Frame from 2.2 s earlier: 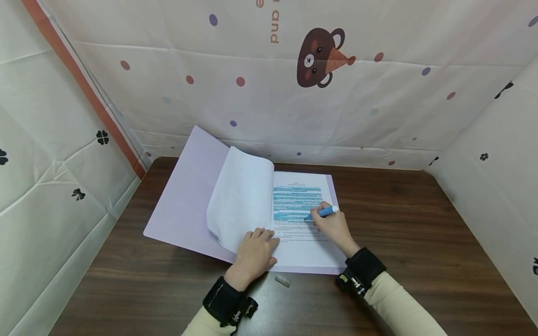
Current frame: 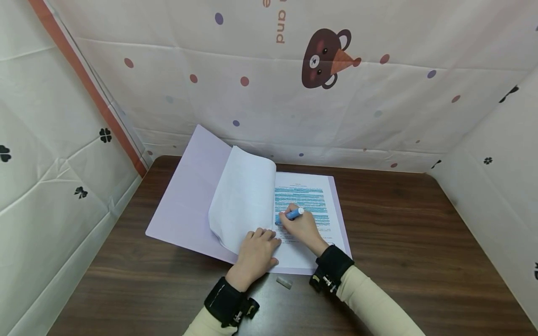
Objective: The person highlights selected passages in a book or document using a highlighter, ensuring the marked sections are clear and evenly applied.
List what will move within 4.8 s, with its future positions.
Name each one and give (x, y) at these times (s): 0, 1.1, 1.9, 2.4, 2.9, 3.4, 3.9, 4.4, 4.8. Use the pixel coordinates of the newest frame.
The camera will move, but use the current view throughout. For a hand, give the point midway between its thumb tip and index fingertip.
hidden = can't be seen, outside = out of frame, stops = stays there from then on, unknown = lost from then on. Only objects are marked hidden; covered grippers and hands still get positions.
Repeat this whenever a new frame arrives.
blue highlighter: (291, 216) (290, 216) (293, 216) (296, 217) (299, 217) (303, 217) (307, 217) (310, 217) (314, 217)
right hand: (285, 219) (285, 220) (289, 220) (292, 220) (295, 220) (298, 220) (301, 220) (305, 220) (308, 220)

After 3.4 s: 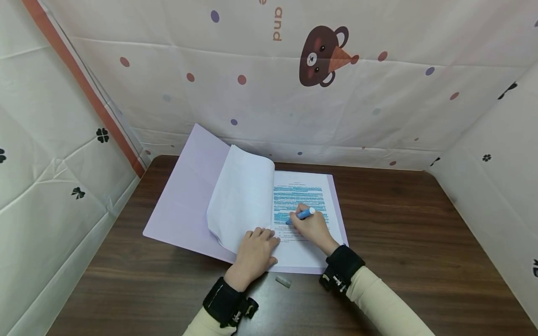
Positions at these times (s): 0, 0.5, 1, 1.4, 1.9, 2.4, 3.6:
blue highlighter: (302, 216) (305, 216) (309, 215) (312, 215) (316, 216) (320, 216) (330, 216)
right hand: (297, 219) (300, 219) (304, 219) (307, 219) (311, 220) (316, 220) (325, 220)

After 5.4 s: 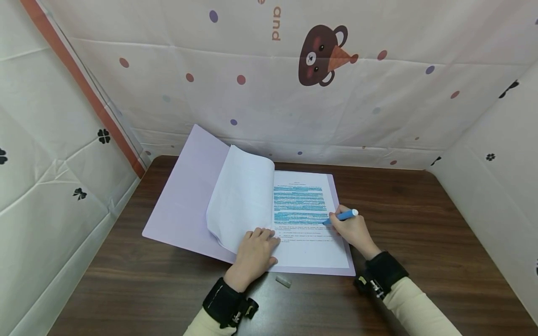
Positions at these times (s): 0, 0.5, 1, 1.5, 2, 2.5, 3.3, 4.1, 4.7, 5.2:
blue highlighter: (342, 217) (345, 217) (347, 217) (349, 217) (349, 217) (348, 216) (356, 214) (366, 215) (368, 217) (364, 219)
right hand: (337, 220) (340, 220) (342, 221) (344, 221) (344, 221) (344, 220) (350, 215) (360, 216) (362, 218) (356, 217)

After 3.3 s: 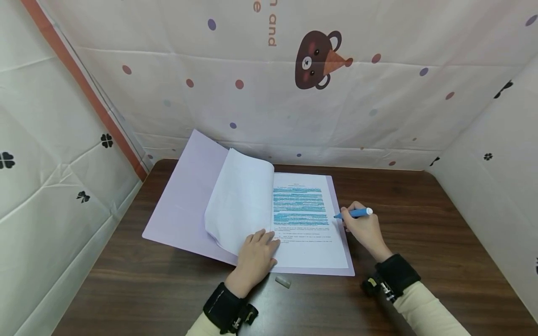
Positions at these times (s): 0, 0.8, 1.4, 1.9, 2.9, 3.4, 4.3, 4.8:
blue highlighter: (354, 214) (364, 215) (367, 217) (362, 219) (358, 222) (356, 221) (364, 218) (365, 218)
left hand: (279, 254) (281, 255) (283, 257) (283, 258) (219, 233) (155, 225) (135, 234) (139, 233)
right hand: (349, 215) (359, 216) (360, 218) (355, 217) (350, 221) (348, 219) (356, 217) (358, 216)

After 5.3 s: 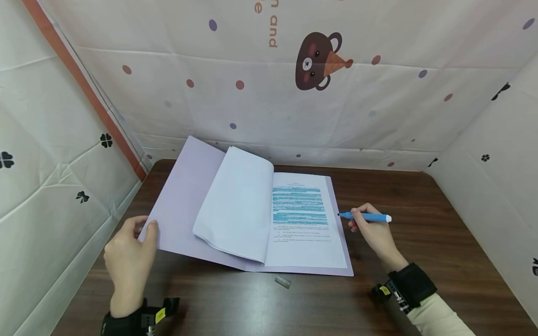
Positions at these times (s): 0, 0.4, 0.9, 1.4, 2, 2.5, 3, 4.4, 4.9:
blue highlighter: (365, 217) (366, 218) (366, 218) (368, 218) (372, 216) (381, 217) (386, 221) (384, 223) (381, 223)
lavender folder with printed pages: (255, 214) (257, 212) (261, 211) (268, 209) (283, 210) (291, 210) (297, 209) (300, 217) (297, 217)
left hand: (143, 223) (151, 216) (170, 210) (202, 208) (247, 217) (272, 231) (286, 244) (290, 255) (287, 254)
right hand: (358, 215) (359, 216) (359, 216) (360, 216) (364, 214) (372, 215) (379, 218) (376, 220) (374, 220)

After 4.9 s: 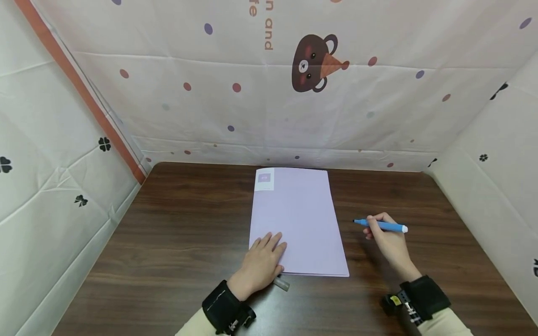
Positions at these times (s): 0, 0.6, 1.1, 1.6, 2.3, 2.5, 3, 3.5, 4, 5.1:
blue highlighter: (381, 225) (380, 225) (379, 226) (378, 226) (378, 227) (377, 227) (378, 225) (377, 224) (374, 221) (370, 221)
lavender folder with printed pages: (295, 219) (280, 212) (275, 209) (273, 208) (273, 208) (272, 203) stops
left hand: (286, 258) (270, 249) (263, 246) (261, 243) (263, 241) (263, 239) (272, 240) (279, 249) (285, 269) (290, 288)
right hand: (373, 222) (372, 222) (371, 223) (370, 224) (370, 224) (370, 223) (370, 221) (370, 221) (366, 218) (363, 218)

